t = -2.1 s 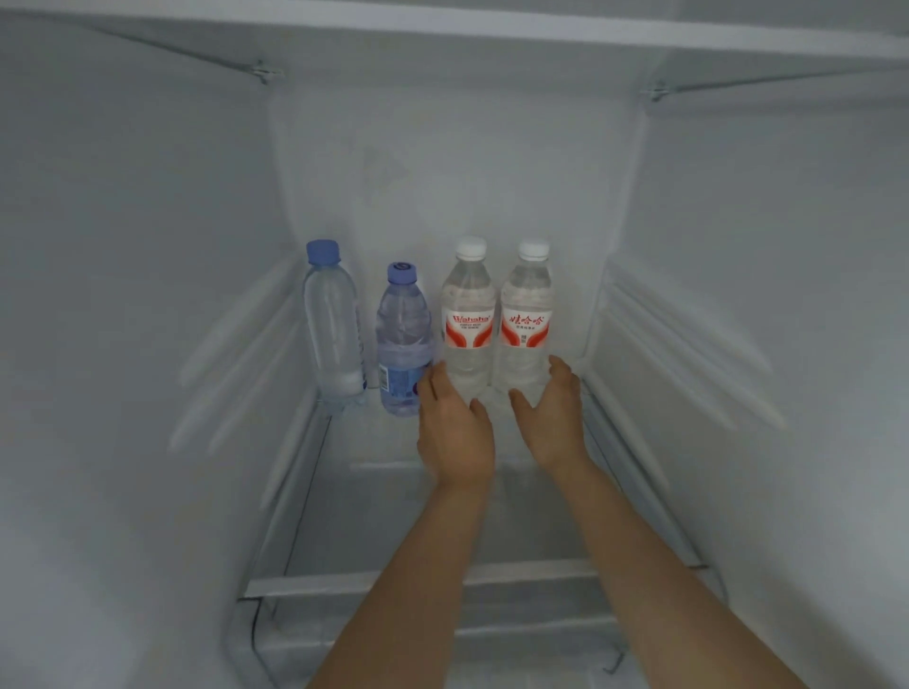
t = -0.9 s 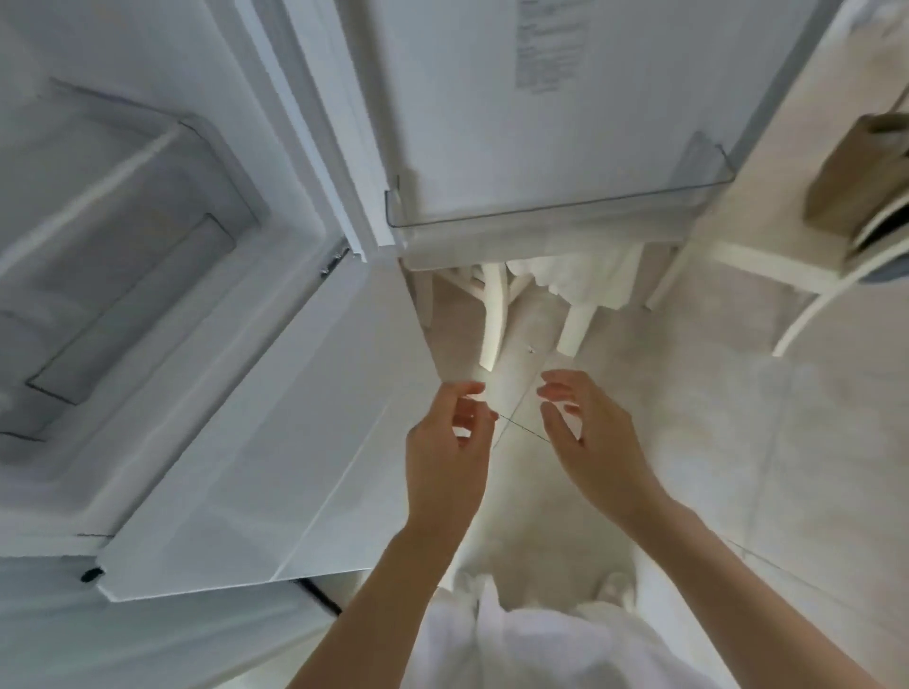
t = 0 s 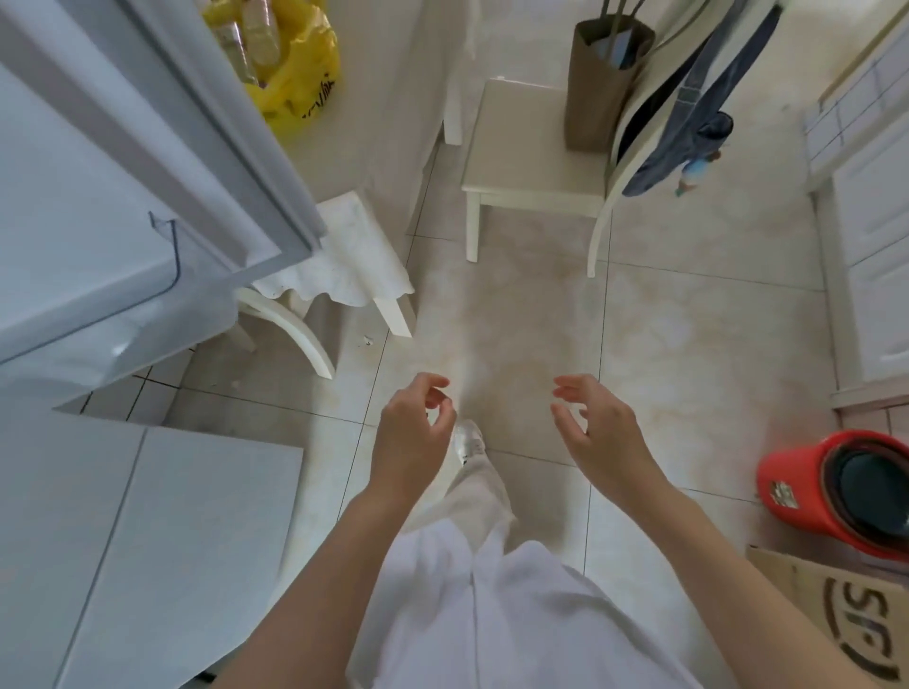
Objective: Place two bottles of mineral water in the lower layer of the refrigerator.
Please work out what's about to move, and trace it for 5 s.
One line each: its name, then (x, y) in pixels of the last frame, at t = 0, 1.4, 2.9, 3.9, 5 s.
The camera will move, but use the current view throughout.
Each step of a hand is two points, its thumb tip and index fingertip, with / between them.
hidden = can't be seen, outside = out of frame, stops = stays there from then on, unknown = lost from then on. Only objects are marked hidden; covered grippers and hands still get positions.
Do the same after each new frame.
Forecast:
blue-capped Ganten water bottle with colorful label: hidden outside (188, 50) (192, 45) outside
blue-capped Ganten water bottle with blue label: hidden (272, 16) (264, 80) (269, 58) outside
left hand: (445, 400)/(450, 386) (337, 77)/(335, 81) (226, 108)/(177, 97) (238, 100)/(191, 98) outside/(254, 51)
right hand: (556, 407)/(555, 383) (390, 24)/(382, 23) (279, 91)/(250, 87) (292, 74)/(260, 62) outside

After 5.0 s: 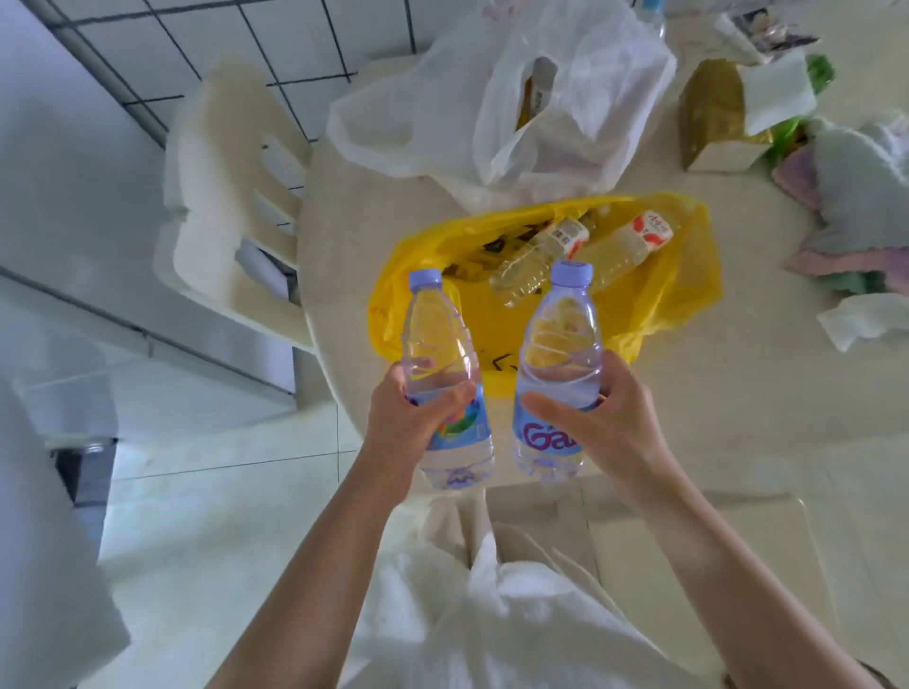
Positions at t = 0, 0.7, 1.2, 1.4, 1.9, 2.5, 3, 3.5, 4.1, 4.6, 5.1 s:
blue-capped Ganten water bottle with colorful label: (445, 381) outside outside outside outside outside outside outside outside outside outside
blue-capped Ganten water bottle with blue label: (558, 372) outside outside outside outside outside outside outside outside outside outside
left hand: (483, 390)/(444, 364) outside outside outside outside outside outside outside outside outside outside
right hand: (525, 404)/(553, 366) outside outside outside outside outside outside outside outside outside outside

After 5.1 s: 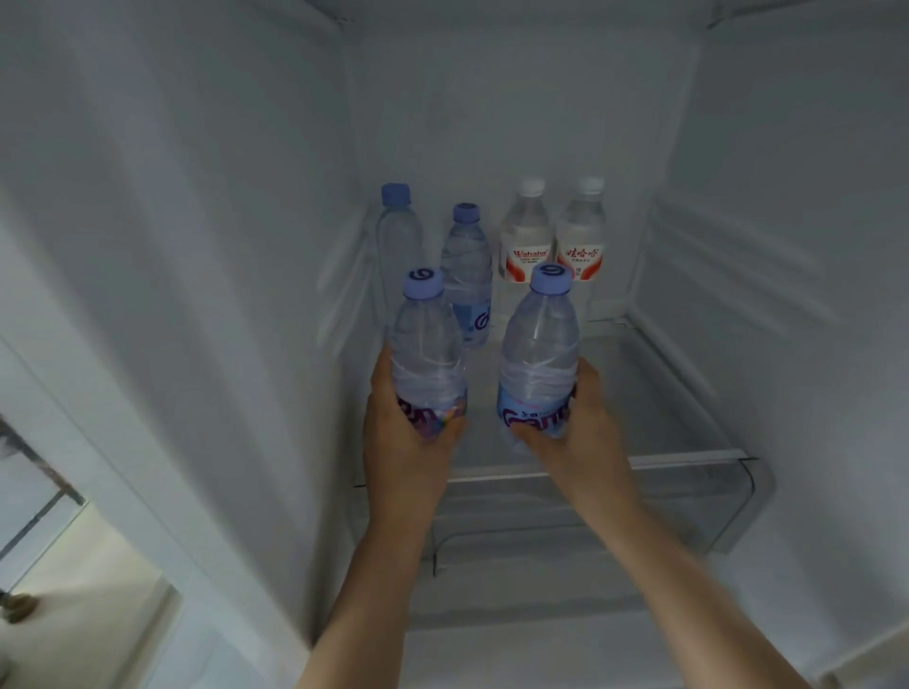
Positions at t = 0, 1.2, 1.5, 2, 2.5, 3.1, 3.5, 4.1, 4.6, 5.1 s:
blue-capped Ganten water bottle with colorful label: (429, 362) (406, 308) (405, 305) (405, 305) hidden hidden hidden hidden hidden hidden
blue-capped Ganten water bottle with blue label: (540, 359) (467, 304) (466, 301) (466, 301) hidden hidden hidden hidden hidden hidden
left hand: (474, 411)/(403, 343) (418, 391)/(405, 359) (449, 454)/(450, 413) outside outside unknown
right hand: (510, 426)/(550, 357) (472, 383)/(484, 351) (503, 456)/(512, 415) outside unknown

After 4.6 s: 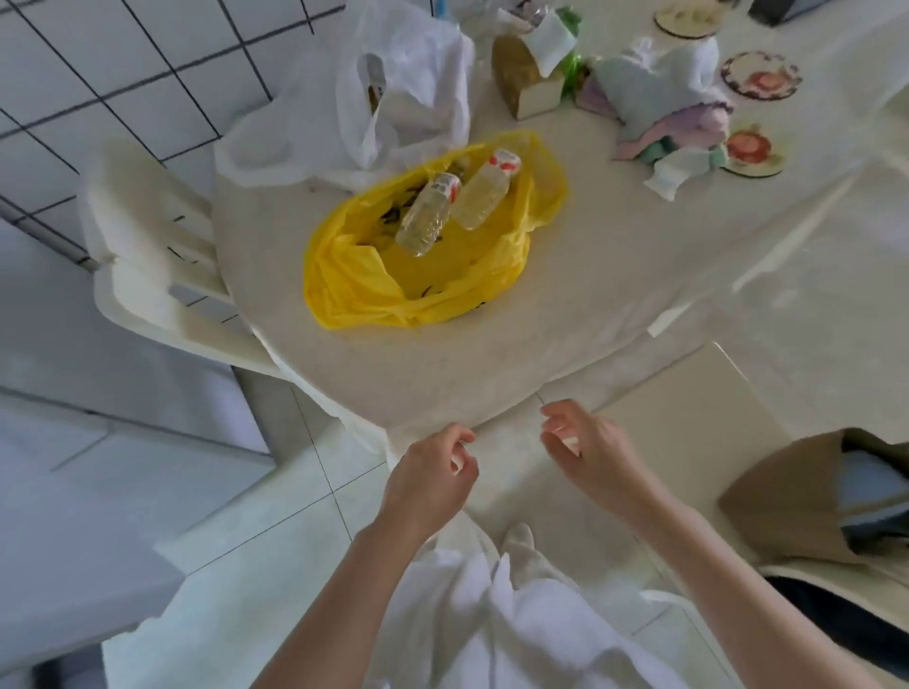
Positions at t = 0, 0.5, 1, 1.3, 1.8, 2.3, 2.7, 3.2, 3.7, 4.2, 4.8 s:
white-capped Wahaha water bottle with red label: (429, 213) (429, 213) (429, 213) (435, 196) (439, 204) (446, 214) (436, 230) (417, 308) (423, 609) outside outside
white-capped Wahaha water bottle with red label: (486, 189) (486, 189) (486, 189) (490, 180) (491, 194) (489, 194) (482, 190) (451, 253) (433, 490) outside outside
left hand: (468, 452)/(475, 435) (431, 311)/(419, 285) (405, 234)/(387, 213) (437, 211)/(412, 196) (453, 206)/(423, 198) (464, 220)/(432, 220) (458, 222)/(433, 225) (445, 288)/(420, 298) (449, 595)/(415, 580) outside outside
right hand: (547, 435)/(543, 415) (514, 280)/(509, 268) (487, 179)/(500, 178) (479, 170)/(508, 174) (468, 173)/(524, 183) (471, 185)/(496, 185) (473, 197)/(473, 192) (462, 281)/(439, 242) (469, 555)/(410, 493) outside outside

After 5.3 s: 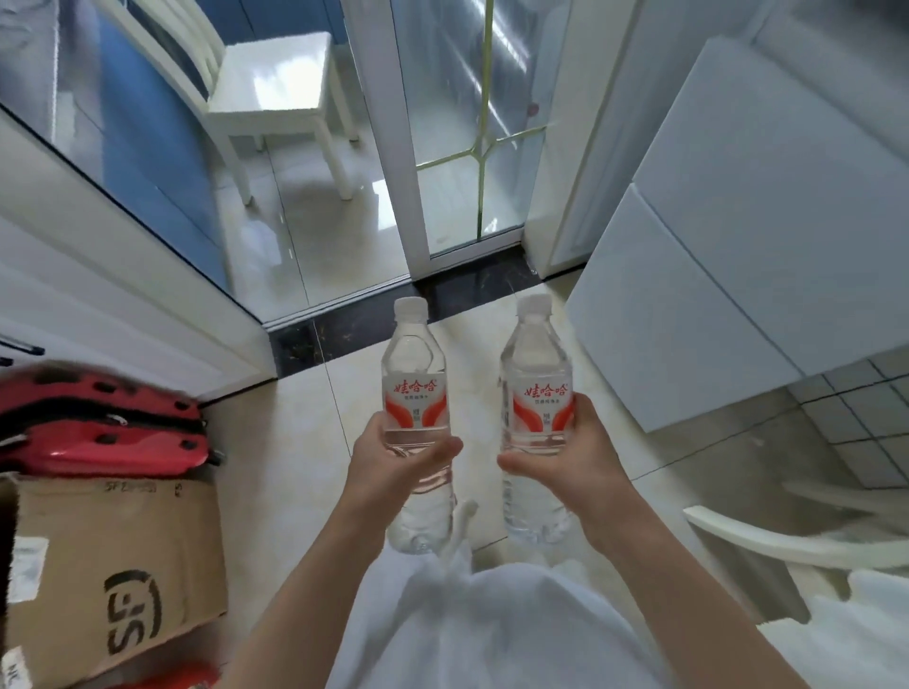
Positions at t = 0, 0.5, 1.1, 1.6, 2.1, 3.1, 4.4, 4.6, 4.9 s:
white-capped Wahaha water bottle with red label: (418, 423) (503, 192) (730, 2) outside outside outside outside outside outside
white-capped Wahaha water bottle with red label: (537, 419) (603, 209) (819, 17) outside outside outside outside outside outside
left hand: (463, 442)/(430, 415) (525, 240)/(515, 215) (741, 60)/(723, 50) outside outside outside unknown
right hand: (493, 467)/(535, 403) (546, 260)/(605, 229) (734, 79)/(810, 55) outside outside outside outside outside outside

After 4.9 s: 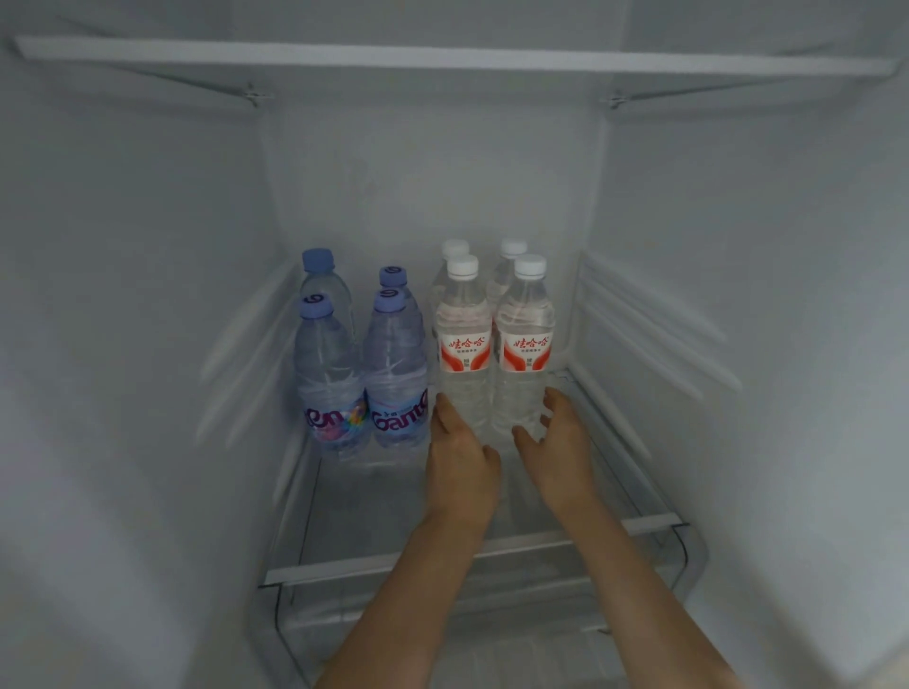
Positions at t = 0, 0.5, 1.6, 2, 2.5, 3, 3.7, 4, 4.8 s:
left hand: (483, 446)/(435, 390) (490, 623)/(504, 583) unknown
right hand: (516, 427)/(533, 389) (556, 584)/(561, 539) unknown

